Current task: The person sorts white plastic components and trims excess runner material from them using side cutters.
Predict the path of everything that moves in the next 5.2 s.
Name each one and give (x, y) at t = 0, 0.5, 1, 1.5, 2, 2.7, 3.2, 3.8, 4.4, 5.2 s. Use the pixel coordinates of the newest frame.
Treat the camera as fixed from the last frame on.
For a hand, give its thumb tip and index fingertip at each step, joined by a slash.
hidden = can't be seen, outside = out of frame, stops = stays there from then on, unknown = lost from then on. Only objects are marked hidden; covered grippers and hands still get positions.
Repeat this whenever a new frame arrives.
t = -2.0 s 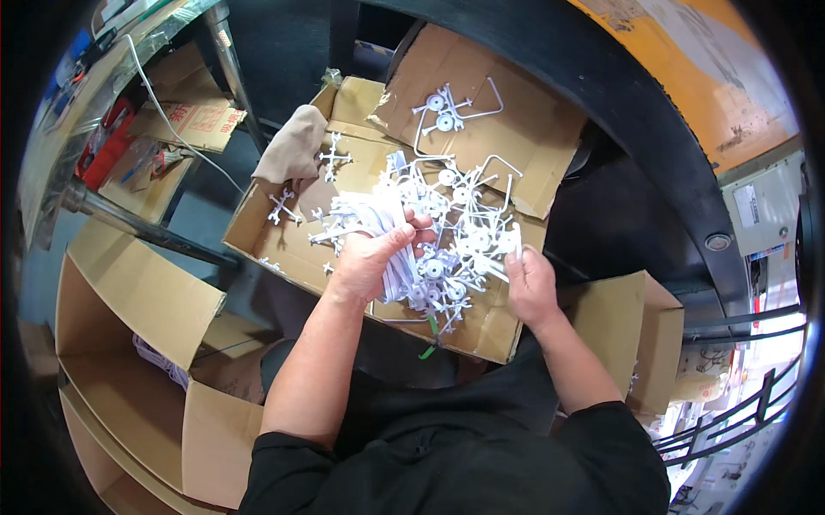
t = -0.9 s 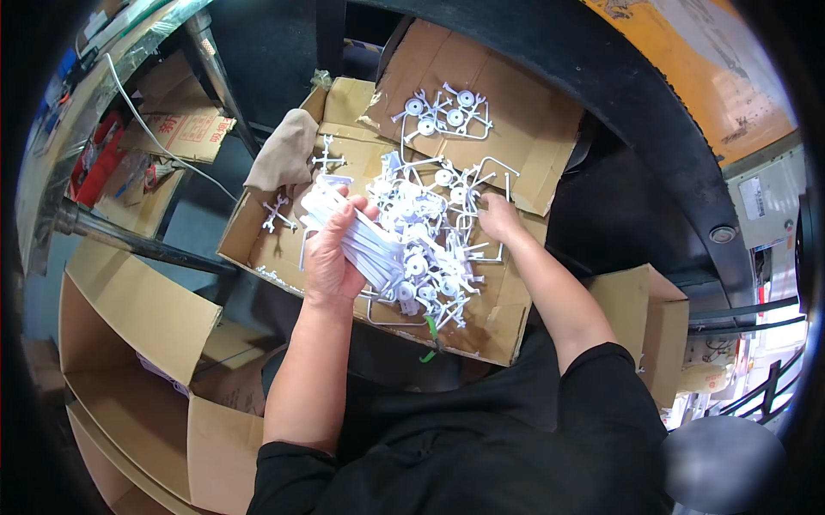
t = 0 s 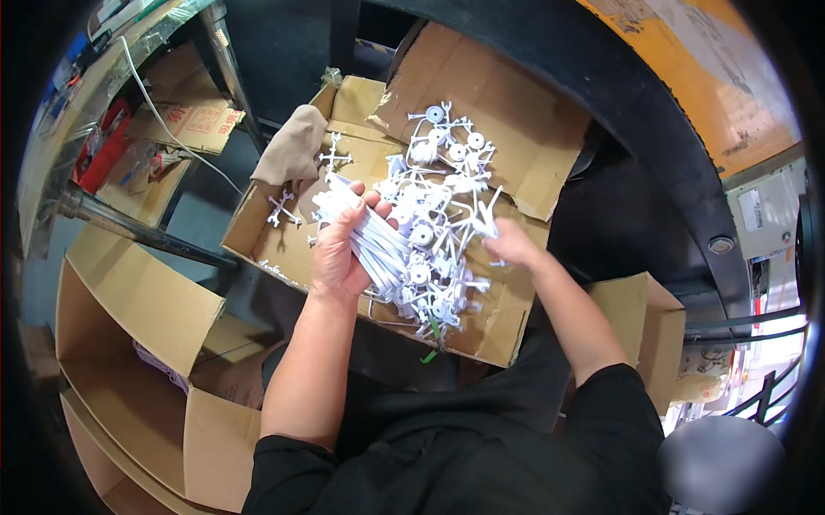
bundle of white plastic handles: (370, 237) (381, 243) (408, 243) (407, 238) (412, 252) (414, 256) (408, 262) (399, 263) (398, 262) (412, 256)
small bunch of white plastic handles: (491, 219) (525, 211) (455, 221) (457, 223) (443, 226) (479, 251) (527, 235) (503, 251) (528, 229) (436, 252)
left hand: (356, 208)/(358, 186) (378, 212)/(377, 192) (452, 251)/(452, 233) (449, 251)/(447, 235) (430, 240)/(433, 221) (443, 258)/(444, 237) (419, 244)/(419, 231) (422, 244)/(428, 231) (405, 230)/(410, 215) (413, 238)/(427, 217)
right hand: (485, 243)/(485, 241) (514, 225)/(509, 222) (447, 230)/(434, 217) (457, 236)/(449, 225) (439, 256)/(432, 227) (474, 218)/(466, 212) (528, 204)/(517, 203) (508, 230)/(499, 238) (544, 216)/(533, 222) (437, 266)/(441, 258)

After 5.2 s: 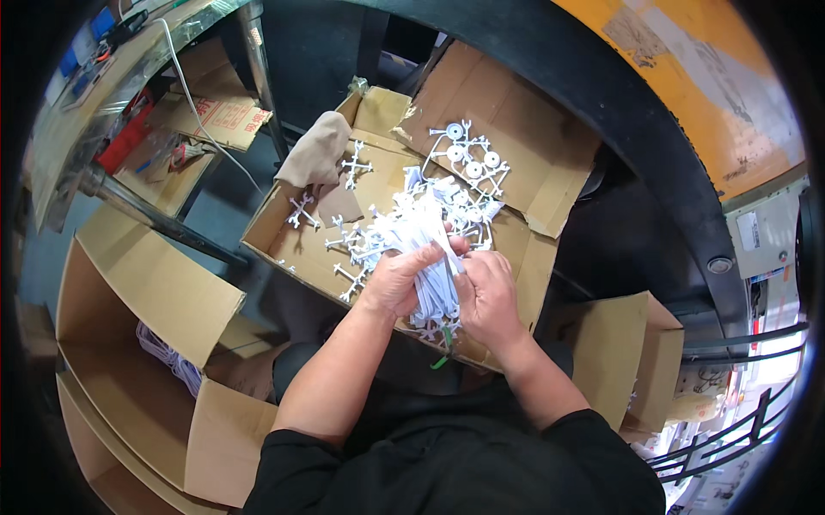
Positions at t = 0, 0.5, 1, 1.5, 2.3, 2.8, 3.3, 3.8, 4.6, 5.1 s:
bundle of white plastic handles: (432, 264) (430, 253) (440, 265) (452, 379) (473, 480) (459, 445) (403, 424) (207, 374) (170, 350) (163, 372)
small bunch of white plastic handles: (455, 261) (465, 243) hidden hidden hidden hidden hidden hidden hidden hidden
left hand: (435, 247)/(447, 228) (446, 251)/(445, 230) (457, 267)/(467, 244) (476, 391)/(494, 368) (503, 514)/(517, 500) (501, 489)/(503, 472) (392, 426)/(390, 375) (162, 349)/(168, 332) (149, 348)/(146, 349) (153, 342)/(146, 335)
right hand: (455, 275)/(458, 268) (472, 254)/(465, 248) (476, 272)/(497, 238) (487, 402)/(490, 349) (494, 480)/(470, 458) (476, 441)/(487, 422) (411, 402)/(390, 378) (258, 402)/(209, 344) (426, 377)/(419, 357) (452, 327)/(452, 310)

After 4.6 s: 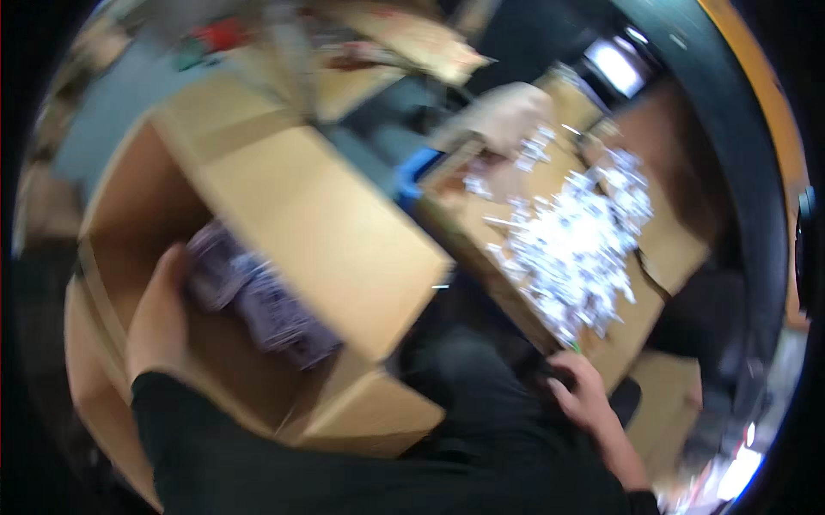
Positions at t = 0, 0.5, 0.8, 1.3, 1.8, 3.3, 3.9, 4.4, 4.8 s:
bundle of white plastic handles: (217, 264) (199, 287) (191, 268) (236, 299) stops
green-handled side cutters: (561, 357) (561, 357) (561, 357) (561, 357) (561, 357) (560, 364) (624, 319) (627, 306) (589, 300)
left hand: (191, 256)/(187, 256) (199, 251)/(191, 240) (164, 260)/(154, 260) (211, 287)/(198, 271) (300, 345)/(256, 273) (608, 250)/(605, 243) (616, 251)/(609, 254) stops
right hand: (554, 384)/(556, 364) (579, 341)/(582, 324) (564, 325)/(558, 309) (555, 303)/(564, 285) (609, 297)/(604, 295) (570, 371)/(580, 341) (645, 306)/(633, 299) (648, 313)/(636, 291) (592, 312)/(597, 284)

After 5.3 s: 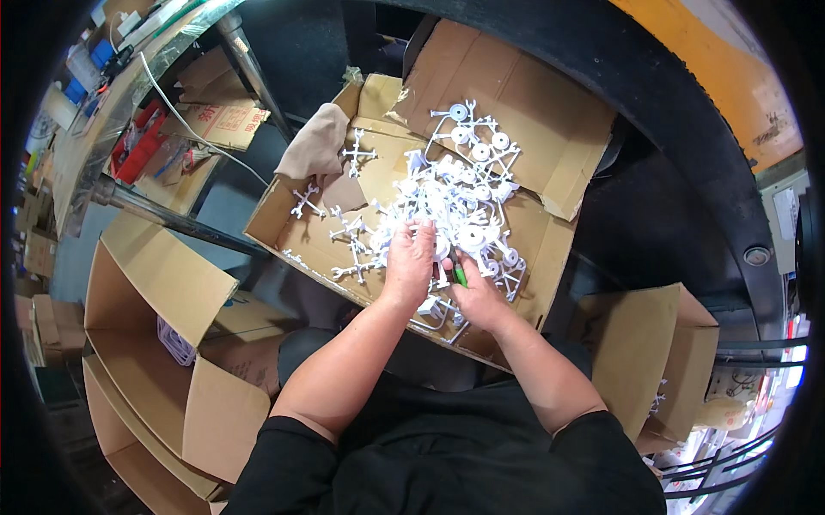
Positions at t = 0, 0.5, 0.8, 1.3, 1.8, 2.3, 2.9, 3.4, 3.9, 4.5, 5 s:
green-handled side cutters: (458, 269) (491, 250) (494, 247) (491, 243) (459, 274) (453, 279) (475, 285) (430, 327) (519, 269) (523, 249) (516, 266)
white plastic runner with wheels: (458, 241) (469, 237) (456, 247) (454, 253) (432, 255) (438, 258) hidden hidden hidden hidden hidden
white plastic runner with wheels and wrench: hidden hidden hidden hidden hidden hidden (500, 261) (500, 261) (501, 265) (490, 252) (489, 237)
left hand: (430, 220)/(432, 224) (404, 206)/(406, 213) (472, 256)/(457, 236) (445, 244)/(455, 238) (415, 224)/(425, 229) (419, 229)/(428, 239) (413, 214)/(415, 220) (386, 208)/(391, 214) (385, 209)/(385, 214) (425, 221)/(420, 208) (464, 266)/(458, 229)
right hand: (450, 281)/(454, 253) (474, 257)/(475, 243) (472, 250)/(472, 244) (472, 257)/(469, 246) (462, 285)/(462, 253) (450, 286)/(457, 281) (480, 295)/(475, 280) (448, 330)/(429, 319) (522, 279)/(518, 270) (507, 254)/(505, 252) (513, 243)/(511, 235)

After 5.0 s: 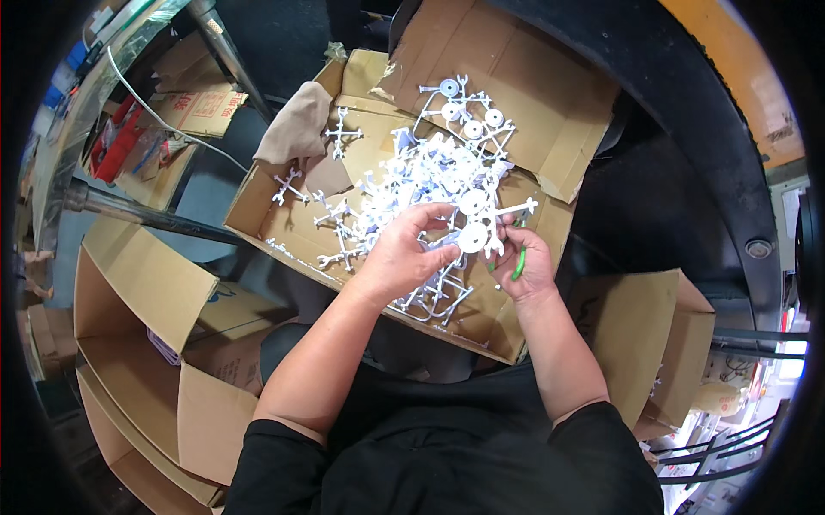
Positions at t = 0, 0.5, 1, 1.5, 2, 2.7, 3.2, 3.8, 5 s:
green-handled side cutters: (512, 251) (495, 243) (458, 261) (456, 255) (478, 241) (495, 236) (464, 253) (456, 256) (452, 217)
white plastic runner with wheels and wrench: (483, 221) (426, 217) (455, 235) (455, 231) (448, 229) (447, 240) (424, 223) (425, 231) hidden
left hand: (457, 253)/(449, 214) (418, 222)/(409, 191) (425, 216)/(428, 208) (421, 217)/(424, 216) (439, 234)/(433, 224) (440, 231)/(450, 219) (431, 229)/(413, 198) (433, 238)/(415, 202) (369, 182)/(378, 166)
right hand: (509, 228)/(506, 219) (493, 235)/(477, 214) (456, 272)/(443, 248) (452, 262)/(450, 253) (458, 241)/(456, 235) (477, 249)/(468, 226) (468, 261)/(463, 228) (445, 259)/(449, 259) (440, 225)/(437, 206)

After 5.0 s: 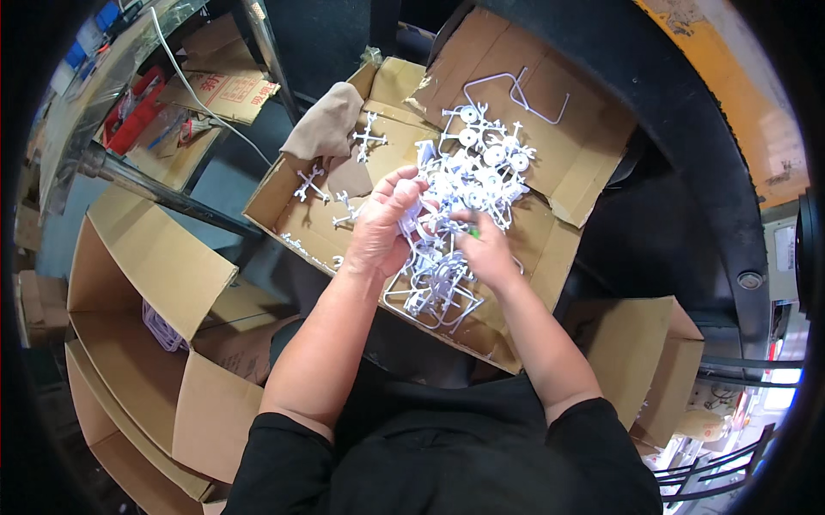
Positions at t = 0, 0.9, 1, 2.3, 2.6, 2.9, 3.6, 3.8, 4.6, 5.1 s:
green-handled side cutters: (472, 230) (510, 256) (508, 255) (474, 281) (473, 285) (471, 286) (470, 285) (472, 285) (472, 290) (470, 276)
white plastic runner with wheels and wrench: hidden (473, 238) (474, 236) (472, 259) (474, 261) (472, 262) (467, 258) (467, 258) (466, 269) (474, 264)
left hand: (408, 188)/(415, 174) (454, 215)/(449, 215) (455, 214)/(448, 216) (448, 216)/(449, 234) (452, 217)/(454, 238) (449, 220)/(450, 240) (443, 218)/(443, 241) (446, 219)/(445, 241) (456, 225)/(462, 223) (450, 232)/(454, 236)
right hand: (460, 237)/(458, 219) (500, 256)/(500, 239) (498, 255)/(497, 237) (465, 296)/(459, 247) (464, 300)/(455, 259) (461, 300)/(459, 256) (458, 300)/(460, 255) (459, 300)/(461, 257) (460, 292)/(452, 279) (460, 299)/(452, 296)

